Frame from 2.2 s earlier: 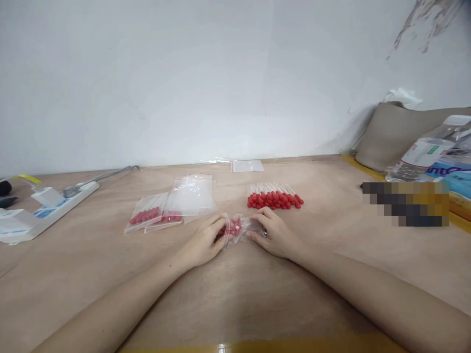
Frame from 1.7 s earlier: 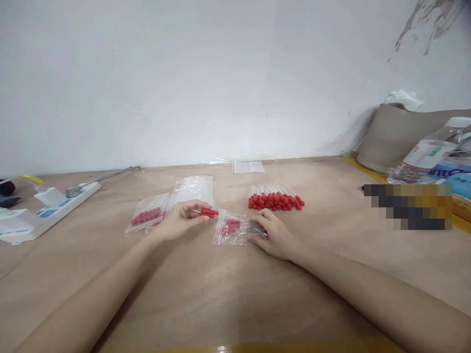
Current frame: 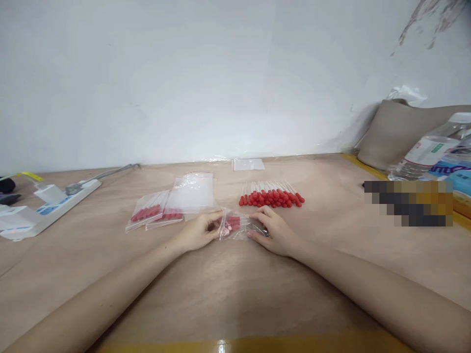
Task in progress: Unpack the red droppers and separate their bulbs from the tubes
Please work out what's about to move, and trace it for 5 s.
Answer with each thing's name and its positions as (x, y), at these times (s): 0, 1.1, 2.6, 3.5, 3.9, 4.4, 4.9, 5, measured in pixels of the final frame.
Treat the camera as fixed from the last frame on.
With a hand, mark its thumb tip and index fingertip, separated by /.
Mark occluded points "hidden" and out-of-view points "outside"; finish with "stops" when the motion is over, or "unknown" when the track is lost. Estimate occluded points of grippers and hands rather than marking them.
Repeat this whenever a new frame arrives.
clear zip bag: (241, 227) (242, 228) (232, 233) (233, 234) (232, 238) (230, 242) (185, 186) (187, 191)
bunch of red droppers: (238, 224) (229, 227) (223, 179) (235, 197) stops
left hand: (230, 231)/(235, 219) (231, 232)/(236, 227) (220, 184)/(225, 182) (230, 199)/(234, 198) (223, 249)/(237, 228) (227, 236)/(224, 223) (184, 191)/(174, 185) (179, 193)/(168, 185)
right hand: (251, 234)/(248, 221) (251, 234)/(245, 219) (249, 243)/(240, 225) (249, 244)/(241, 228) (249, 246)/(238, 223) (251, 243)/(241, 221) (252, 235)/(245, 220) (252, 235)/(245, 220)

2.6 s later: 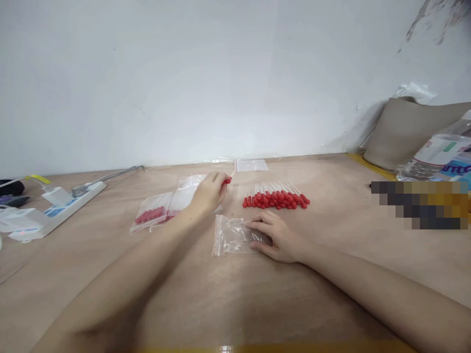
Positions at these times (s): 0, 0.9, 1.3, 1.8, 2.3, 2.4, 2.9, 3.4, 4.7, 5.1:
clear zip bag: (237, 235) (238, 236) (237, 240) (235, 245) (190, 188) (191, 193) stops
clear zip bag: (152, 211) (152, 211) (152, 211) (152, 211) (152, 211) (152, 211) (147, 213) (185, 203) (241, 263) (242, 263)
bunch of red droppers: (227, 180) (239, 199) (238, 197) (238, 197) (238, 197) (238, 197) (238, 197) (238, 197) hidden hidden
left hand: (224, 185)/(229, 183) (234, 200)/(239, 199) (228, 252)/(242, 230) (231, 238)/(228, 225) (188, 192)/(178, 187) (183, 194)/(172, 186) (157, 207)/(146, 208) (185, 195)/(178, 188) (252, 257)/(255, 245) (247, 249)/(253, 241)
right hand: (254, 246)/(244, 227) (254, 246)/(245, 230) (254, 248)/(243, 225) (256, 246)/(245, 223) (257, 238)/(250, 222) (257, 237)/(250, 223) (257, 237)/(251, 224) (256, 240)/(249, 229) (261, 255)/(250, 223) (263, 257)/(254, 222)

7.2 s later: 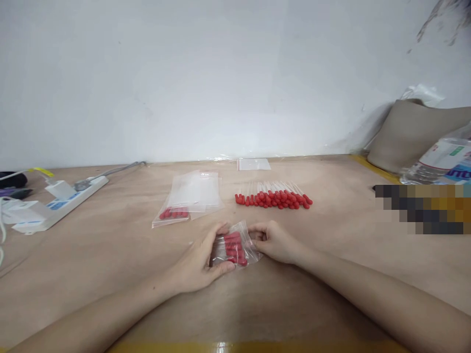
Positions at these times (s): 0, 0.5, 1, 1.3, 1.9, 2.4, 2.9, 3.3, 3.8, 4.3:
clear zip bag: (232, 249) (232, 244) (231, 242) (235, 239) (236, 239) (235, 238) (236, 238) (231, 242) (230, 250) (228, 251)
bunch of red droppers: hidden hidden (239, 237) (250, 228) (259, 176) (252, 199) hidden hidden hidden hidden
left hand: (230, 265)/(226, 224) (237, 257)/(231, 221) (236, 254)/(233, 220) (236, 255)/(232, 220) (234, 253)/(232, 220) (235, 254)/(232, 221) (234, 254)/(232, 222) (230, 243)/(232, 224) (235, 266)/(240, 228) (235, 267)/(240, 229)
right hand: (249, 244)/(239, 236) (241, 249)/(234, 234) (243, 240)/(237, 236) (252, 234)/(251, 228) (263, 178)/(256, 173) (247, 203)/(243, 201) (250, 237)/(248, 239) (242, 255)/(237, 238) (247, 243)/(242, 243) (251, 248)/(246, 242)

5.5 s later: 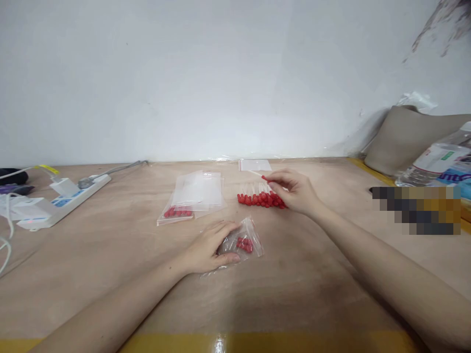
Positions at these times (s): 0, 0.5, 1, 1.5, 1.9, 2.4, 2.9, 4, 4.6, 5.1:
clear zip bag: (238, 244) (238, 242) (235, 244) (235, 244) (237, 242) (240, 238) (238, 239) (231, 251) (194, 188) (191, 190)
bunch of red droppers: (271, 180) (263, 199) hidden hidden hidden hidden hidden hidden hidden hidden
bunch of red droppers: (241, 245) (241, 245) (241, 245) (246, 245) (250, 225) (285, 174) (261, 196) hidden hidden hidden
left hand: (240, 258)/(243, 226) (240, 259)/(242, 226) (240, 258)/(242, 227) (238, 258)/(241, 226) (240, 258)/(242, 224) (238, 253)/(241, 234) (238, 254)/(244, 234) (226, 239)/(216, 240) (181, 184)/(169, 176) unknown
right hand: (271, 184)/(265, 180) (259, 202)/(254, 200) (251, 261)/(245, 249) (251, 258)/(249, 247) (256, 227)/(251, 221) (285, 176)/(281, 169) (255, 199)/(250, 196) (258, 246)/(244, 247) (261, 237)/(250, 236) (260, 237)/(251, 236)

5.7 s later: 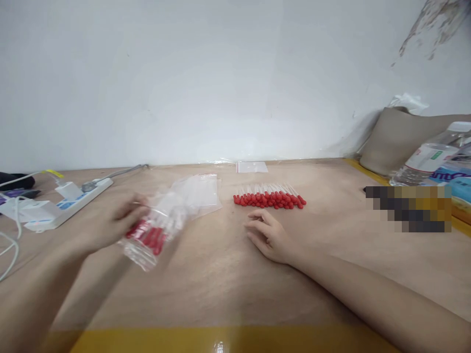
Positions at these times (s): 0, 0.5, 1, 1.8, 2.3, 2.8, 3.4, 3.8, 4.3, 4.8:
clear zip bag: (156, 226) (238, 247) (237, 243) (248, 254) (247, 254) (244, 247) (244, 236) (243, 236) (242, 232) (246, 234)
left hand: (149, 209)/(146, 211) (242, 222)/(237, 223) (225, 243)/(216, 222) (232, 242)/(228, 220) (230, 235)/(227, 216) (223, 231)/(226, 230) (225, 237)/(237, 229) (230, 238)/(240, 227) (228, 233)/(240, 228) (229, 238)/(235, 235)
right hand: (252, 235)/(245, 229) (247, 247)/(241, 224) (247, 243)/(243, 227) (230, 235)/(226, 239) (233, 233)/(228, 238) (240, 231)/(235, 232) (256, 248)/(249, 237) (259, 242)/(248, 232) (258, 238)/(249, 228) (259, 238)/(252, 226)

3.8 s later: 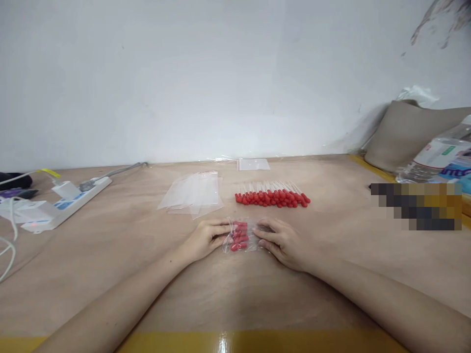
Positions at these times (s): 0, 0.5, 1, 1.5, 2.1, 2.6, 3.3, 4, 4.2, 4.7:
bunch of red droppers: hidden hidden (241, 234) (220, 227) (176, 230) (204, 212) (231, 195) stops
left hand: (232, 238)/(243, 227) (231, 233)/(243, 228) (232, 239)/(238, 234) (207, 233)/(216, 221) (186, 232)/(181, 233) unknown
right hand: (263, 242)/(251, 232) (262, 238)/(252, 227) (262, 238)/(255, 225) (266, 237)/(260, 220) stops

